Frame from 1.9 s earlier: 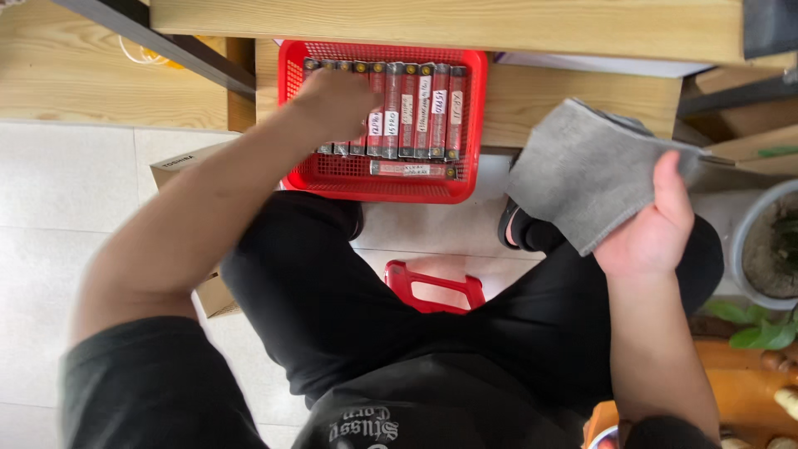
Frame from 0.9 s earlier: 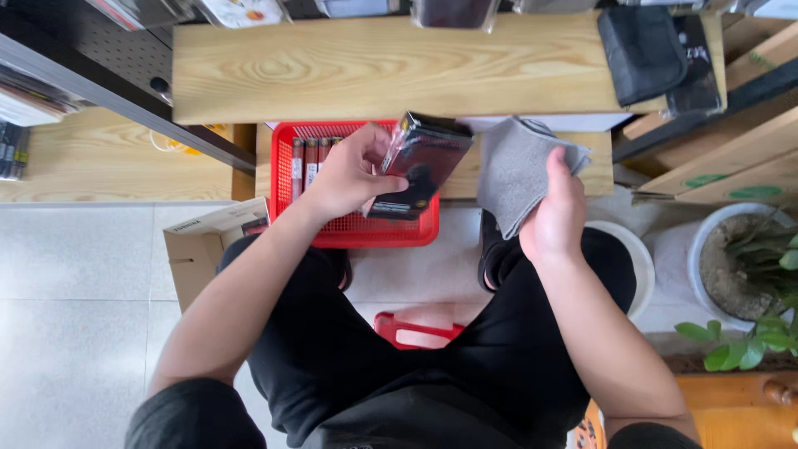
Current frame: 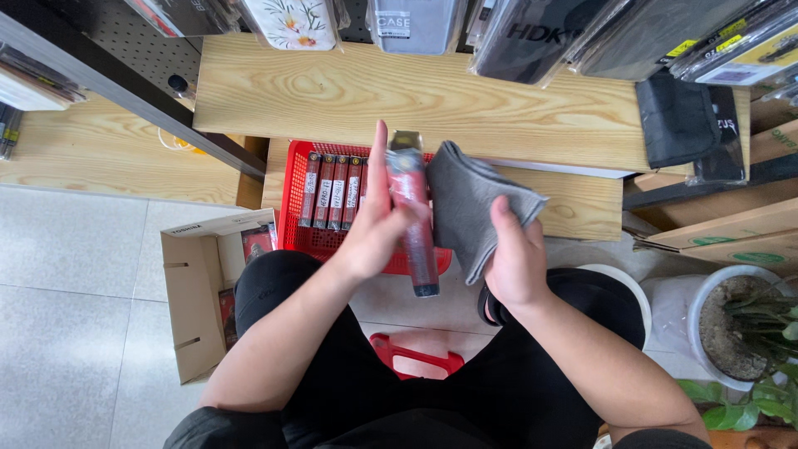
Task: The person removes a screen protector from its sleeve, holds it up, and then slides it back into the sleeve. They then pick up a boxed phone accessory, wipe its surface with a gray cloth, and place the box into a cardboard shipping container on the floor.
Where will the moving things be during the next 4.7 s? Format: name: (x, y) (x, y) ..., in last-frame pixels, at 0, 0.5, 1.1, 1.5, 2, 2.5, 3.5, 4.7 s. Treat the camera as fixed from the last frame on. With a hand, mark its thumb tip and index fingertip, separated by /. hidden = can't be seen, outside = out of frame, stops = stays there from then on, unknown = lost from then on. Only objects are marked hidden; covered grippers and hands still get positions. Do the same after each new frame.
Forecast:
red and black screen protector box: (413, 215) (416, 213) (397, 202) (427, 263) (397, 212) (436, 272) (430, 230) (449, 264)
gray cleaning cloth: (475, 206) (412, 265) (402, 273) (452, 208) (427, 265) (457, 219) (449, 194) (475, 189)
left hand: (426, 212)/(381, 133) (357, 164)/(404, 138) (338, 155)/(386, 125) (414, 186)/(454, 189) (341, 151)/(387, 128) (431, 195)/(470, 189) (415, 162)/(451, 137) (450, 211)/(474, 177)
right hand: (493, 188)/(481, 187) (390, 329)/(375, 275) (382, 346)/(368, 291) (420, 269)/(420, 209) (423, 330)/(405, 262) (423, 271)/(422, 213) (412, 258)/(416, 201) (482, 228)/(478, 163)

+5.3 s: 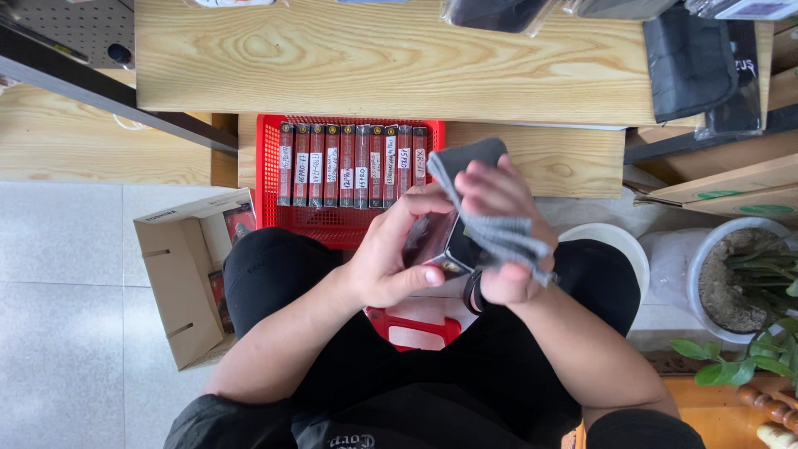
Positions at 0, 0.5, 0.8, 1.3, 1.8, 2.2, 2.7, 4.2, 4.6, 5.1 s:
red and black screen protector box: (441, 243) (447, 235) (446, 211) (425, 217) (424, 217) (440, 228) (423, 211) (454, 225) (396, 202) (411, 245)
gray cleaning cloth: (489, 206) (492, 198) (509, 197) (482, 228) (479, 225) (490, 208) (478, 235) (500, 201) (441, 237) (428, 205)
left hand: (442, 277)/(450, 209) (445, 273)/(451, 207) (454, 270)/(443, 195) (455, 258)/(434, 182) (461, 254)/(439, 175) (468, 265)/(452, 188) (457, 242)/(435, 170) (460, 267)/(457, 191) (348, 151)/(399, 136) (393, 184)/(428, 148)
right hand: (523, 285)/(458, 210) (525, 248)/(466, 184) (549, 218)/(494, 158) (516, 298)/(455, 212) (507, 283)/(455, 205) (522, 249)/(465, 185) (506, 289)/(458, 213) (535, 209)/(472, 172) (451, 310)/(412, 232) (405, 259)/(403, 198)

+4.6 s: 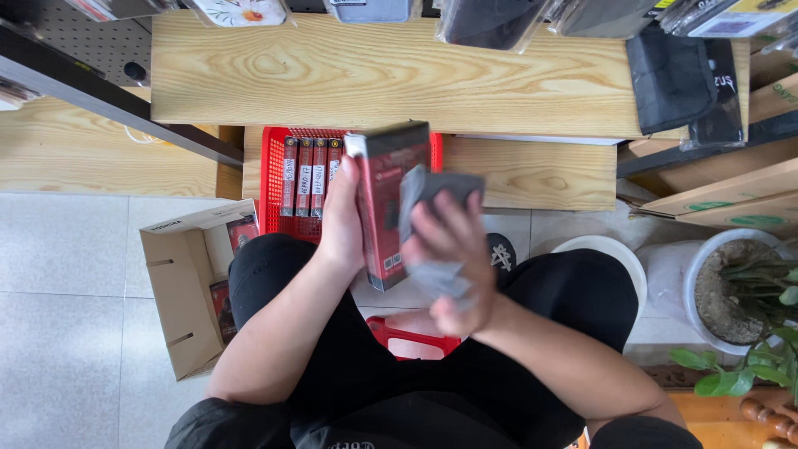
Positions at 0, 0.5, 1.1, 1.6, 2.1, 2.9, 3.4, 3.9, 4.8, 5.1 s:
red and black screen protector box: (394, 203) (408, 245) (374, 203) (400, 227) (388, 214) (422, 249) (383, 205) (414, 255) (365, 207) (384, 212)
gray cleaning cloth: (436, 233) (424, 206) (479, 207) (451, 215) (480, 213) (473, 195) (440, 215) (432, 195) (387, 283) (387, 253)
left hand: (349, 154)/(397, 142) (391, 186)/(425, 154) (335, 149)/(359, 137) (365, 170)/(398, 141) (350, 162)/(379, 138) (394, 189)/(406, 165) (346, 157)/(366, 123) (387, 180)/(431, 162) (343, 159)/(348, 131) (346, 161)/(367, 137)
right hand: (446, 303)/(409, 229) (403, 258)/(400, 199) (500, 220)/(471, 179) (453, 260)/(440, 184) (517, 239)/(481, 187) (481, 241)/(471, 167) (451, 284)/(421, 221) (403, 259)/(395, 201) (400, 351)/(366, 299) (389, 307)/(369, 254)

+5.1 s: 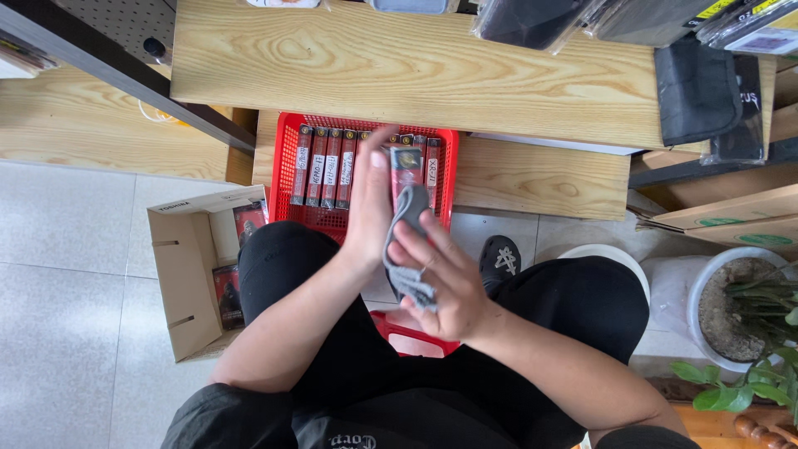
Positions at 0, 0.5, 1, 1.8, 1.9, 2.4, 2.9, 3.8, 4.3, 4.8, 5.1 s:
red and black screen protector box: (407, 206) (409, 195) (422, 259) (408, 213) (414, 217) (429, 247) (389, 190) (380, 199) (425, 256) (395, 200) (404, 179)
gray cleaning cloth: (409, 247) (417, 254) (446, 195) (425, 237) (429, 233) (472, 194) (406, 253) (415, 266) (452, 196) (530, 158) (476, 185)
left hand: (373, 151)/(394, 129) (387, 141)/(404, 140) (424, 174)/(445, 176) (386, 144)/(392, 136) (398, 154)/(402, 140) (432, 177)/(430, 162) (358, 130)/(369, 128) (350, 130)/(397, 114) (415, 177)/(453, 182) (372, 132)/(401, 129) (403, 109)/(382, 86)
right hand: (407, 302)/(391, 248) (423, 337)/(397, 266) (452, 253)/(424, 206) (419, 288)/(403, 233) (425, 276)/(411, 223) (471, 242)/(454, 183) (404, 308)/(392, 254) (436, 336)/(396, 276) (444, 227)/(447, 160) (615, 147)/(543, 115) (495, 188)/(464, 167)

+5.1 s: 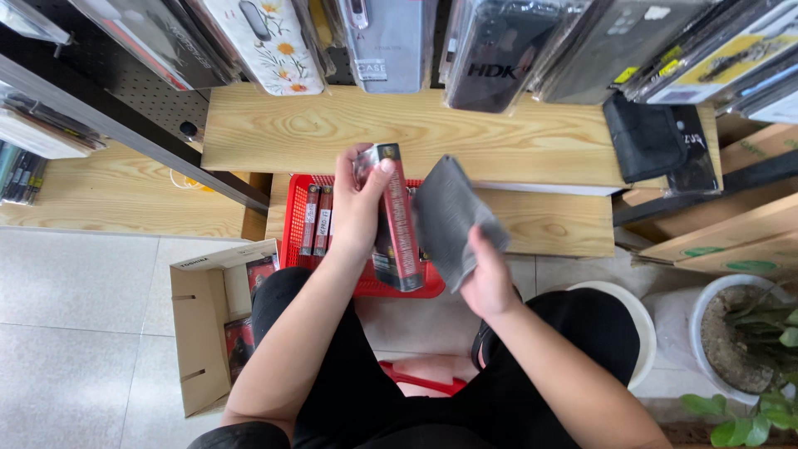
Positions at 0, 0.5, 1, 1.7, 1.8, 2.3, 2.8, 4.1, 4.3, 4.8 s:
red and black screen protector box: (394, 218) (396, 215) (391, 208) (436, 269) (427, 259) (410, 244) (435, 269) (393, 225) (399, 222) (429, 281)
gray cleaning cloth: (456, 221) (456, 248) (404, 268) (472, 185) (484, 193) (419, 247) (477, 194) (423, 258) (406, 281) (451, 227)
left hand: (388, 162)/(372, 146) (372, 196)/(386, 171) (345, 165)/(403, 170) (429, 215)/(445, 198) (420, 204)/(448, 207) (392, 194)/(434, 204) (443, 225)/(454, 238) (367, 171)/(406, 189) (371, 168)/(419, 189) (432, 237)/(452, 217)
right hand: (471, 222)/(445, 207) (437, 245)/(425, 224) (396, 312)/(389, 258) (483, 205)/(483, 166) (496, 205)/(499, 178) (396, 297)/(397, 236) (500, 193)/(471, 159) (429, 286)/(435, 233) (383, 337)/(374, 279) (444, 265)/(452, 202)

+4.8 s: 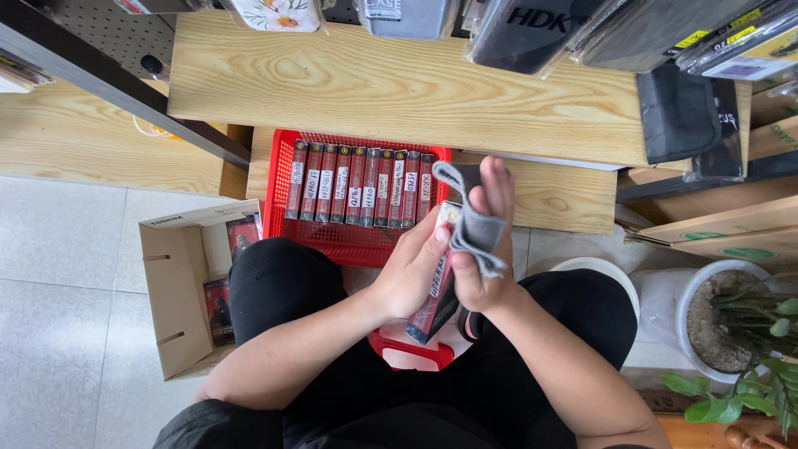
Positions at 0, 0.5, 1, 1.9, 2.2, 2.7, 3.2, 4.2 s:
red and black screen protector box: (439, 274) (445, 254) (462, 257) (437, 266) (449, 265) (434, 257) (436, 253) (420, 245)
gray cleaning cloth: (471, 218) (485, 241) (507, 219) (462, 209) (488, 182) (491, 203) (488, 199) (444, 213)
left hand: (447, 227)/(468, 201) (462, 262)/(471, 200) (457, 275)/(477, 204) (435, 209)/(459, 199) (466, 219)/(463, 202) (448, 226)/(460, 192) (455, 212)/(473, 191) (406, 184)/(441, 196)
right hand: (460, 260)/(476, 188) (531, 312)/(468, 229) (534, 266)/(481, 207) (439, 250)/(453, 188) (511, 166)/(470, 160) (513, 223)/(474, 173) (502, 216)/(468, 179) (418, 261)/(424, 196)

